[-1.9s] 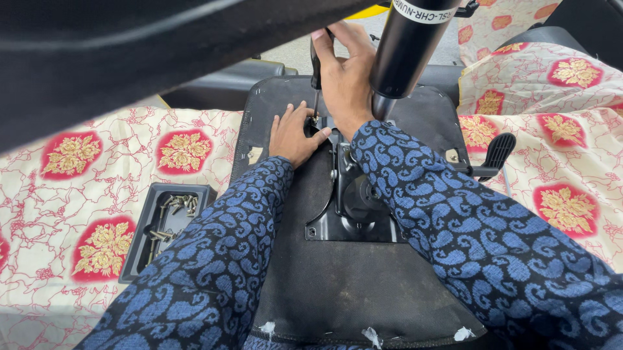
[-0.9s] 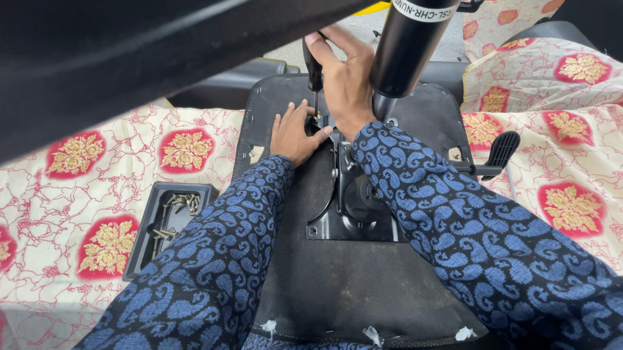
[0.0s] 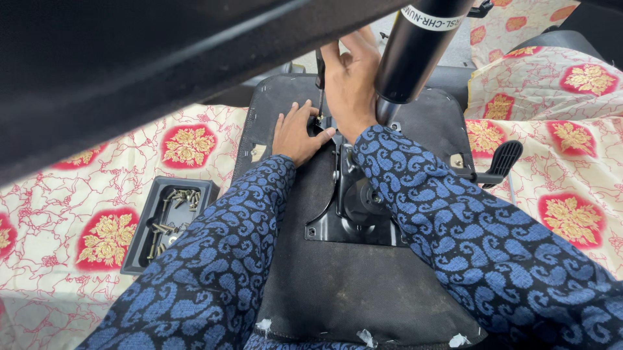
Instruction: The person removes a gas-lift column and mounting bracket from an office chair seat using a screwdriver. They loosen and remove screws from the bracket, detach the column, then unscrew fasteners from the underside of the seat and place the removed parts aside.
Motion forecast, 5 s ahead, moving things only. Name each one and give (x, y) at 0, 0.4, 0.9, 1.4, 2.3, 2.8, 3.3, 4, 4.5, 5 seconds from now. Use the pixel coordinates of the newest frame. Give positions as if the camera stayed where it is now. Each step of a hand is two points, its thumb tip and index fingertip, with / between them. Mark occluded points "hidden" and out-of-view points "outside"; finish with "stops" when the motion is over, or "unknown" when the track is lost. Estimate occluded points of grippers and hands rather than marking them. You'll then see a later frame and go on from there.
short black-handled screwdriver: (321, 74) (321, 77) (323, 76) (320, 84) (322, 88) (325, 91) (324, 88) (318, 94) (377, 137) (367, 152)
left hand: (332, 132)/(317, 115) (333, 133)/(317, 117) (332, 133)/(316, 116) (333, 134)/(316, 118) (334, 133)/(315, 113) (333, 133)/(313, 111) (335, 133)/(315, 112) (325, 124)/(316, 114) (321, 132)/(316, 130) (241, 156)/(235, 159)
right hand: (318, 33)/(316, 23) (316, 42)/(319, 29) (318, 37)/(318, 12) (317, 38)/(315, 24) (323, 39)/(325, 39) (319, 42)/(325, 30) (315, 43)/(311, 25) (297, 79)/(291, 53) (363, 112)/(366, 88) (377, 107)/(386, 83)

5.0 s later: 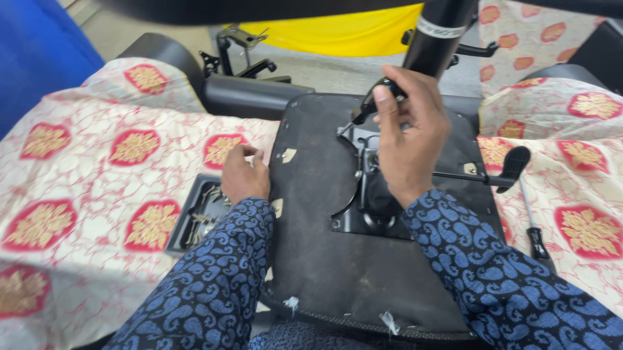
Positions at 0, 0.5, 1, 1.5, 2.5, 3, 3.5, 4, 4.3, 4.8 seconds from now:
short black-handled screwdriver: (367, 107) (396, 132) (506, 173) (548, 236) (552, 243) stops
gas-lift column with mounting bracket and chair base: (422, 68) (422, 68) (422, 68) (410, 115) (423, 95) (401, 67) (257, 50) (81, 50) (35, 72) (47, 102)
left hand: (260, 152)/(254, 154) (225, 206)/(216, 201) (383, 158)/(362, 149) (414, 142)/(383, 117) (442, 74)/(410, 49) (418, 56)/(394, 26) (278, 21)/outside (87, 20)/outside (35, 48)/outside (46, 84)/(8, 57)
right hand: (379, 89)/(386, 70) (418, 112)/(426, 96) (579, 190)/(563, 193) (535, 258)/(552, 277) (496, 174)/(551, 175) (492, 158)/(496, 158) (395, 126)/(396, 129) (254, 123)/(257, 121) (209, 135)/(216, 134) (206, 147)/(210, 147)

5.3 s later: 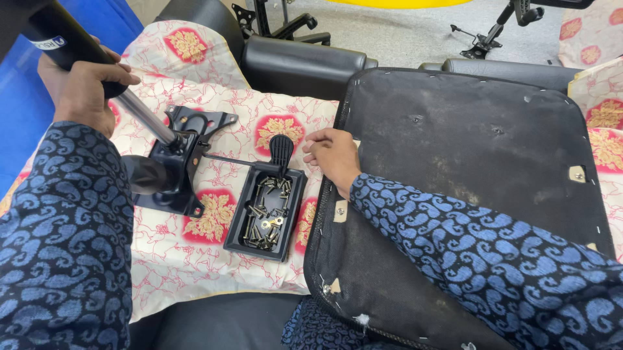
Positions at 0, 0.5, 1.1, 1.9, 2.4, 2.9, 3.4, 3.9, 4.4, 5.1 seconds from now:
short black-handled screwdriver: outside outside outside outside outside outside (437, 132) (402, 110) (388, 107) (374, 108)
gas-lift column with mounting bracket and chair base: (121, 93) (124, 97) (130, 112) stops
left hand: (123, 78)/(93, 51) (122, 75)/(56, 47) (427, 158)/(401, 126) (437, 165)/(404, 132) (442, 169)/(407, 133) (416, 176)/(381, 140) (386, 166)/(343, 137) (387, 167)/(347, 137) (384, 166)/(347, 138) (381, 167)/(344, 140)
right hand: (310, 142)/(306, 140) (373, 144)/(368, 141) (523, 169)/(536, 152) (576, 182)/(585, 173) outside outside (458, 120)/(484, 88) (408, 99)/(425, 65) (392, 87)/(394, 54) (390, 82)/(377, 59)

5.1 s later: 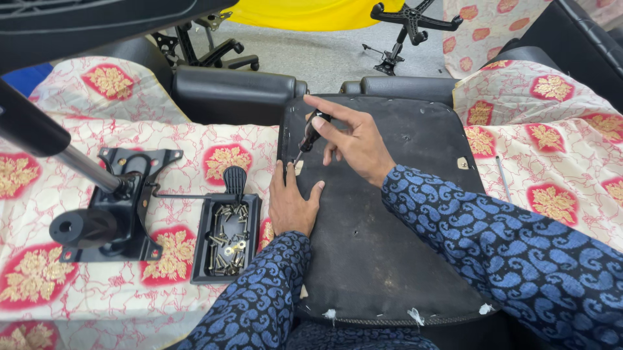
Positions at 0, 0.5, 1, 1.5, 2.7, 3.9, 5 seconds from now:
short black-handled screwdriver: (311, 137) (309, 123) (304, 121) (311, 120) (325, 118) (329, 121) (329, 127)
right hand: (320, 119)/(307, 100) (327, 113)/(318, 95) (310, 113)/(302, 99) (309, 106)/(305, 94) (315, 103)/(313, 86) (326, 97)/(321, 80) (322, 102)/(316, 85)

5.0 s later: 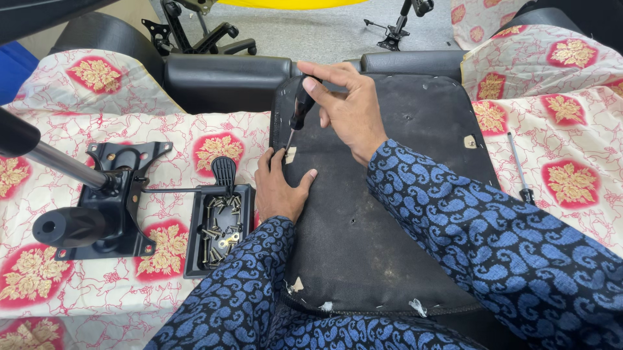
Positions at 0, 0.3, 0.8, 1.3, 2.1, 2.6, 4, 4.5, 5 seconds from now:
right hand: (306, 84)/(299, 65) (304, 92)/(296, 77) (315, 89)/(302, 68) (298, 90)/(293, 76) (298, 84)/(293, 70) (310, 90)/(306, 74) (310, 81)/(305, 57) (312, 74)/(311, 59) (314, 74)/(311, 63)

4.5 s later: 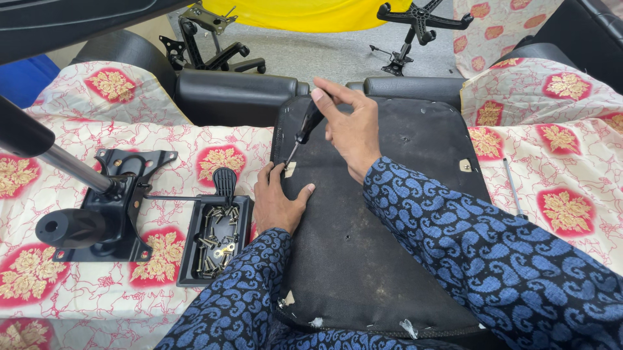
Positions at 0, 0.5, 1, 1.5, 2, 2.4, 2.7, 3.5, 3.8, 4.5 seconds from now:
right hand: (313, 96)/(313, 81) (315, 95)/(313, 85) (313, 100)/(314, 83) (311, 101)/(307, 85) (315, 101)/(311, 86) (320, 107)/(310, 91) (322, 106)/(312, 89) (321, 112)/(317, 98) (324, 113)/(311, 99) (308, 103)/(303, 91)

